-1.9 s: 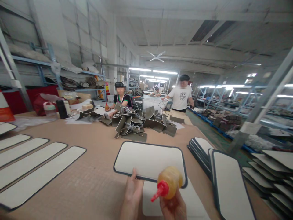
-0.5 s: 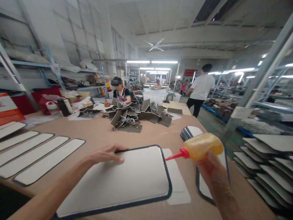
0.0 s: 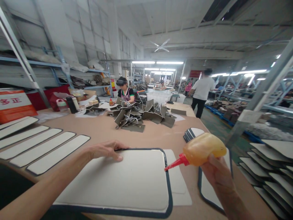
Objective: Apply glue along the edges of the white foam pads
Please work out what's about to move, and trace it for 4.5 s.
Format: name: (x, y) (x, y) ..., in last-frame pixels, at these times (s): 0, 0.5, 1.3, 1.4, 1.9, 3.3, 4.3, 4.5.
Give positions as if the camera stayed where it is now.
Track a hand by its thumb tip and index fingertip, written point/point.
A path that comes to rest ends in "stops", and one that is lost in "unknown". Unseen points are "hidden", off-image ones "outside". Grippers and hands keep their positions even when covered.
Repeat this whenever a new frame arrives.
glue squeeze bottle with red nozzle: (203, 150) (211, 159) (209, 161) (207, 161) (192, 156) (144, 150) (155, 168) (157, 172)
white foam pad with dark border: (118, 180) (120, 182) (116, 175) (116, 172) (118, 169) (106, 161) (112, 155) (114, 156)
left hand: (122, 159)/(133, 152) (123, 161)/(135, 152) (122, 157)/(133, 149) (121, 157)/(132, 148) (119, 156)/(128, 148) (108, 144)/(113, 142) (113, 140)/(112, 140) (115, 141)/(114, 141)
right hand: (208, 152)/(206, 140) (218, 162)/(212, 147) (213, 164)/(214, 149) (210, 164)/(213, 150) (192, 157)/(198, 151) (141, 152)/(149, 144) (153, 172)/(161, 161) (154, 179)/(160, 165)

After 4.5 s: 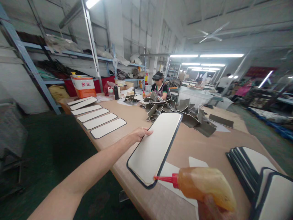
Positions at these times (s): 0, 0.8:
glue squeeze bottle with red nozzle: (204, 186) (195, 145)
white foam pad with dark border: (154, 147) (144, 156)
left hand: (156, 133)/(154, 133) (143, 143)/(148, 136)
right hand: (202, 193)/(207, 179) (195, 148)/(210, 141)

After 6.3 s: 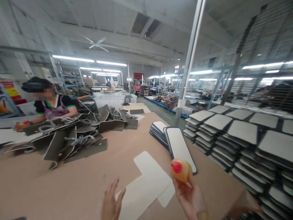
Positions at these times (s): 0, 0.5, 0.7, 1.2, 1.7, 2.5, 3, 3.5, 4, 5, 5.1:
glue squeeze bottle with red nozzle: (180, 170) (206, 151) (213, 146) (230, 133) (215, 125) (201, 133) (200, 139) (202, 141) (201, 142) (201, 136) (200, 136)
white foam pad with dark border: (180, 147) (180, 147) (181, 147) (190, 153) (168, 180) (152, 218) outside (156, 213) (156, 186) (150, 183) (150, 184)
left hand: (120, 190)/(118, 180) (174, 135)/(166, 128) (173, 134)/(168, 127) (181, 148)/(175, 145) (192, 160)/(196, 159) (174, 179)/(174, 170) (163, 176)/(166, 171) (159, 168)/(162, 160) (155, 160)/(155, 155) (144, 152)/(142, 146) (144, 152)/(142, 146)

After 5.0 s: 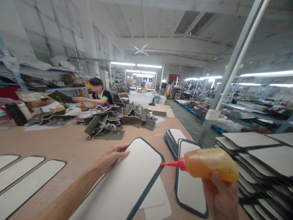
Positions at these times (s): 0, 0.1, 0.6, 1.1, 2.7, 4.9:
glue squeeze bottle with red nozzle: (209, 164) (207, 163) (193, 157) (187, 157) hidden (148, 192)
white foam pad with dark border: (124, 185) (123, 185) (125, 172) (114, 183) (103, 187) (119, 150)
left hand: (132, 153)/(137, 146) (132, 153)/(136, 146) (127, 152)/(131, 146) (121, 150)/(125, 145) (116, 140)/(115, 140) (100, 154)/(101, 150)
right hand: (211, 167)/(216, 158) (209, 165)/(214, 157) (197, 160)/(201, 153) (189, 159)/(194, 147) unknown

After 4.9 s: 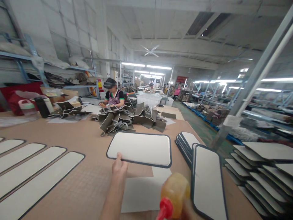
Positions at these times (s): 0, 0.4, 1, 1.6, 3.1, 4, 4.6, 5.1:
glue squeeze bottle with red nozzle: (174, 195) (176, 186) (166, 205) (172, 157) (192, 181) (170, 177) (150, 180) (143, 189)
white foam pad with dark border: (140, 149) (153, 167) (129, 200) outside outside outside (76, 216) (76, 212)
right hand: (184, 193)/(177, 189) (185, 189)/(178, 183) (178, 204)/(165, 199) (177, 159)/(176, 144) (198, 187)/(194, 161) (172, 181)/(176, 167) (150, 183)/(156, 168) (142, 194)/(151, 171)

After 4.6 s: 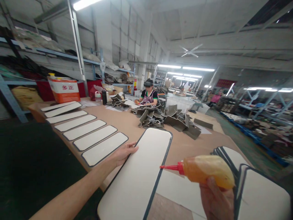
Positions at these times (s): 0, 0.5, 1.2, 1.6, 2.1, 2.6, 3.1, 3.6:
glue squeeze bottle with red nozzle: (206, 171) (198, 175) (189, 187) (192, 150) (171, 176) (152, 169) (145, 167) (156, 173)
white foam pad with dark border: (140, 172) (138, 170) (137, 159) (141, 168) (137, 166) (126, 166) (118, 172) (117, 182)
left hand: (141, 148)/(139, 143) (138, 144)/(137, 139) (137, 138)/(137, 135) (142, 142)/(141, 137) (136, 151)/(140, 139) (124, 152)/(129, 140) (115, 159)/(121, 143) (114, 164)/(116, 148)
right hand: (209, 172)/(211, 164) (200, 177)/(204, 165) (192, 195)/(193, 178) (194, 153)/(200, 144) (174, 180)/(181, 168) (157, 169)/(165, 158) (151, 167)/(157, 154) (162, 170)/(165, 158)

